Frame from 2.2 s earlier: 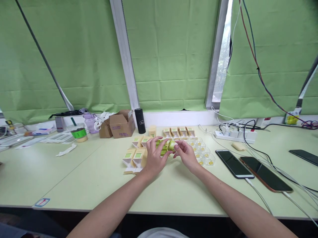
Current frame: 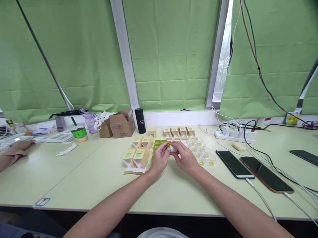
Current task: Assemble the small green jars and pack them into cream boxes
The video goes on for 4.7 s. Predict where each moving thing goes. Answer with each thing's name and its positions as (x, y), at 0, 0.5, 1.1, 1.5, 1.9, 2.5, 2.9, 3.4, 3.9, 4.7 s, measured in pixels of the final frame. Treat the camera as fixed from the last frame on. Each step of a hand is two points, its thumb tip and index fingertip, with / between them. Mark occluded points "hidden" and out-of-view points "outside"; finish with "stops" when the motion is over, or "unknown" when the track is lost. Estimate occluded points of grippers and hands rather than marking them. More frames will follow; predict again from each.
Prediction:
green jar lid: (169, 147) (168, 148) (169, 147) (168, 147) (172, 144) (171, 144) (172, 143) (170, 143) (170, 144) (164, 140)
white inner jar cup: (173, 149) (172, 150) (172, 150) (171, 149) (172, 148) (174, 142) (175, 141) (174, 142) (172, 142) (168, 141)
left hand: (172, 147)/(171, 142) (174, 149)/(173, 142) (174, 149)/(173, 143) (174, 148)/(172, 142) (174, 150)/(172, 141) (166, 144)/(166, 141) (166, 148)/(169, 141) (166, 151)/(173, 144) (168, 149)/(169, 141) (166, 140)/(165, 143)
right hand: (173, 151)/(169, 145) (174, 153)/(168, 145) (174, 152)/(168, 145) (174, 152)/(168, 145) (175, 153)/(172, 143) (174, 148)/(176, 141) (176, 143)/(177, 141) (175, 143)/(175, 144) (180, 139)/(178, 147) (204, 160)/(201, 161)

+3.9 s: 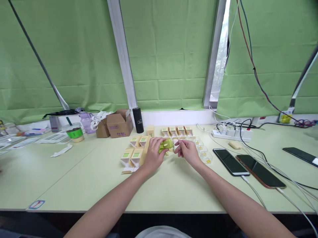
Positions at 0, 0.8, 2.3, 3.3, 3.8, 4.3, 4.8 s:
green jar lid: (168, 143) (162, 139) (159, 131) (164, 139) (166, 140) stops
white inner jar cup: (170, 141) (166, 141) (163, 132) (167, 141) (168, 143) (168, 143) hidden
clear outer jar with yellow label: hidden (195, 155) (174, 142) (172, 144) (170, 146) stops
left hand: (167, 148)/(167, 140) (164, 139)/(163, 142) (160, 131)/(161, 135) (165, 138)/(165, 139) (167, 139)/(166, 140) stops
right hand: (178, 138)/(176, 146) (201, 159)/(198, 160) (176, 141)/(179, 138) (179, 140)/(177, 140) (173, 145)/(175, 141) (172, 147)/(175, 142) (171, 147)/(174, 141)

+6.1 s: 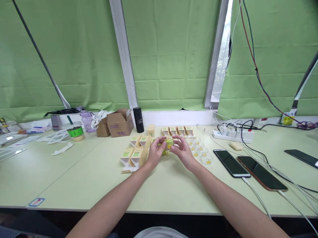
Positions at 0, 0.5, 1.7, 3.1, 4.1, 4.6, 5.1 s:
green jar lid: (169, 141) (170, 141) (170, 142) (171, 154) (172, 158) stops
clear outer jar with yellow label: (169, 145) (171, 145) (174, 142) (172, 159) (172, 163) stops
left hand: (167, 142)/(167, 139) (170, 146)/(168, 140) (169, 145)/(167, 139) (174, 162)/(175, 153) (163, 142)/(165, 138) (166, 139)/(167, 134) (168, 139)/(165, 136)
right hand: (170, 147)/(174, 139) (172, 145)/(173, 140) (177, 142)/(178, 137) (181, 139)/(183, 135) (180, 139)/(182, 135) (179, 140)/(181, 136) (179, 141)/(180, 136)

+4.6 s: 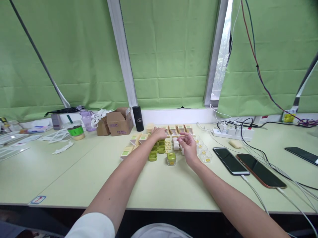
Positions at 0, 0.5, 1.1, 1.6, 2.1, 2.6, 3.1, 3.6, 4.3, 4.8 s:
cream box with green label: (164, 130) (165, 130) (167, 125) (178, 131) (173, 134) (168, 137) (164, 140) (164, 136) (166, 137) (168, 136)
left hand: (166, 138)/(167, 132) (168, 137)/(165, 135) (162, 136)/(162, 129) (163, 148)/(168, 140) (166, 141)/(165, 130) (158, 141)/(164, 136) (164, 145)/(162, 135) (163, 141)/(161, 132) (162, 139)/(159, 132) (166, 146)/(165, 136)
right hand: (179, 139)/(180, 134) (178, 139)/(179, 135) (174, 138)/(175, 135) (174, 136)/(176, 131) (173, 141)/(174, 132) (178, 142)/(177, 132) (178, 145)/(175, 135) (178, 144)/(175, 135) (175, 146)/(168, 139) (174, 145)/(171, 136)

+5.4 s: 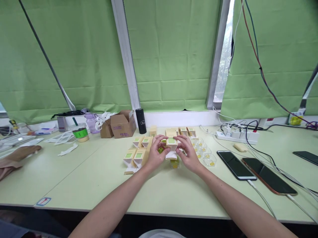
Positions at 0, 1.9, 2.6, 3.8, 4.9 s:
cream box with green label: (171, 139) (172, 139) (170, 141) (171, 140) (165, 137)

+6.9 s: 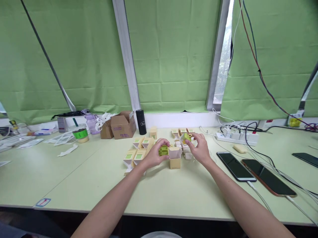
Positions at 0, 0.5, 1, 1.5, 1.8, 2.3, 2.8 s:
green jar lid: (186, 138) (186, 137) (188, 135) (181, 139) (178, 142) (179, 143) (177, 146)
clear outer jar with yellow label: (184, 141) (184, 141) (184, 137) (178, 140) (175, 145) (177, 148) (176, 150)
left hand: (171, 157)/(170, 149) (169, 151)/(173, 150) (168, 154)/(170, 143) (165, 156)/(170, 143) stops
right hand: (186, 139)/(187, 135) (185, 139)/(186, 135) (187, 137)/(188, 134) (183, 141)/(180, 136) (178, 145)/(175, 140) (179, 146)/(176, 143) (178, 150)/(176, 144)

